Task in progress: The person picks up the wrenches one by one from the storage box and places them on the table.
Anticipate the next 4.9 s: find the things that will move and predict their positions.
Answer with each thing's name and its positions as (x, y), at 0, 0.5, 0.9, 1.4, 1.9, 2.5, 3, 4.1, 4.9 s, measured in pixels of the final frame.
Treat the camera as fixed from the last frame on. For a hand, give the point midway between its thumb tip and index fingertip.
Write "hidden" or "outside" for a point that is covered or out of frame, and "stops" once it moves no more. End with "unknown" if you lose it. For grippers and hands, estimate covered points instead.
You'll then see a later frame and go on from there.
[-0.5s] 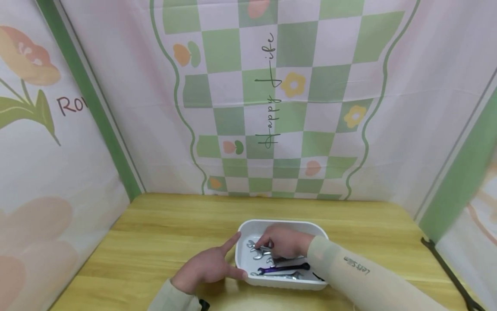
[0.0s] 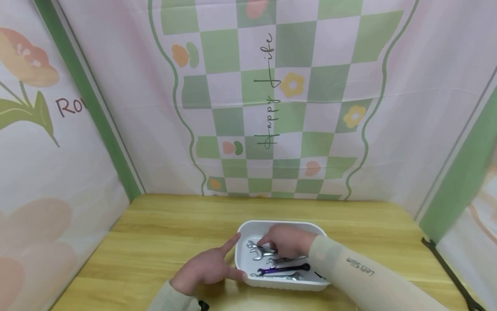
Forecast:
large silver wrench: (283, 255) (283, 254) (283, 252) (283, 249) (283, 249) (284, 244) (285, 237) (322, 215) (361, 223)
right hand: (277, 251) (275, 252) (278, 251) (277, 251) (278, 249) (276, 241) (279, 233) (320, 204) (363, 208)

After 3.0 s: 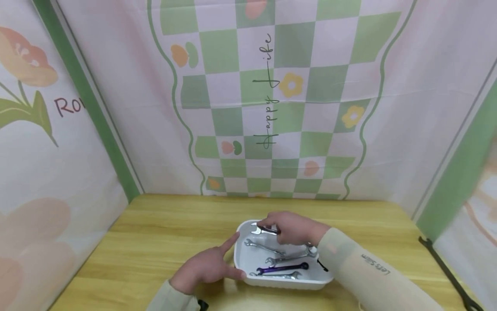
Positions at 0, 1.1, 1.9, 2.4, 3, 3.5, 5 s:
large silver wrench: (284, 236) (321, 214) (359, 222) (388, 245) (393, 260) (394, 262) hidden
right hand: (278, 233) (319, 203) (361, 207) (392, 232) (396, 245) (398, 248) unknown

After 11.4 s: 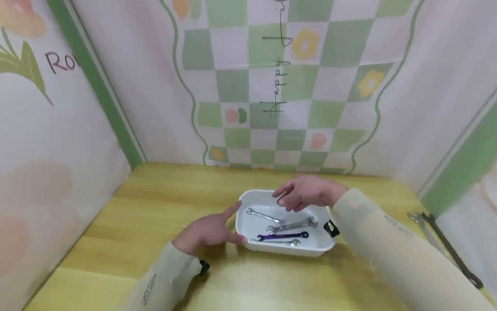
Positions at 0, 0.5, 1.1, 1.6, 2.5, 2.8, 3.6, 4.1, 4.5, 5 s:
right hand: (287, 199) (282, 198) (277, 208) (274, 213) (274, 215) (273, 214) (276, 220) (275, 220) (269, 217) (268, 214)

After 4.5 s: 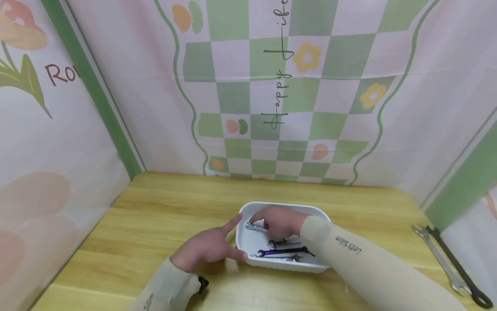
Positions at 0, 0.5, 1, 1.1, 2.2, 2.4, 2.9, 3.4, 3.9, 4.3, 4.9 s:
small silver wrench: (266, 231) (265, 231) (273, 220) (276, 218) (327, 200) (343, 203) (362, 218) (365, 247) stops
right hand: (270, 229) (269, 226) (276, 215) (279, 212) (334, 193) (349, 195) (369, 210) (371, 237) (370, 239) stops

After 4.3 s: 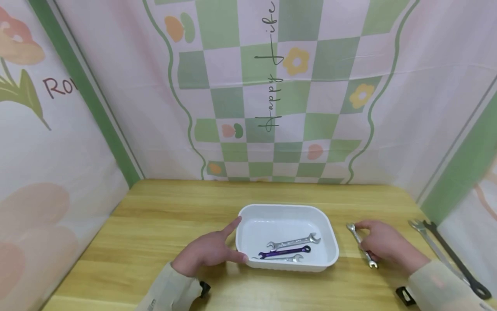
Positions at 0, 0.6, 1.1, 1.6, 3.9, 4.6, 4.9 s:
small silver wrench: (362, 245) (363, 245) (362, 244) (385, 250) (430, 255) (426, 252) hidden
right hand: (370, 237) (370, 238) (371, 242) (391, 248) (426, 234) (390, 181) (346, 184)

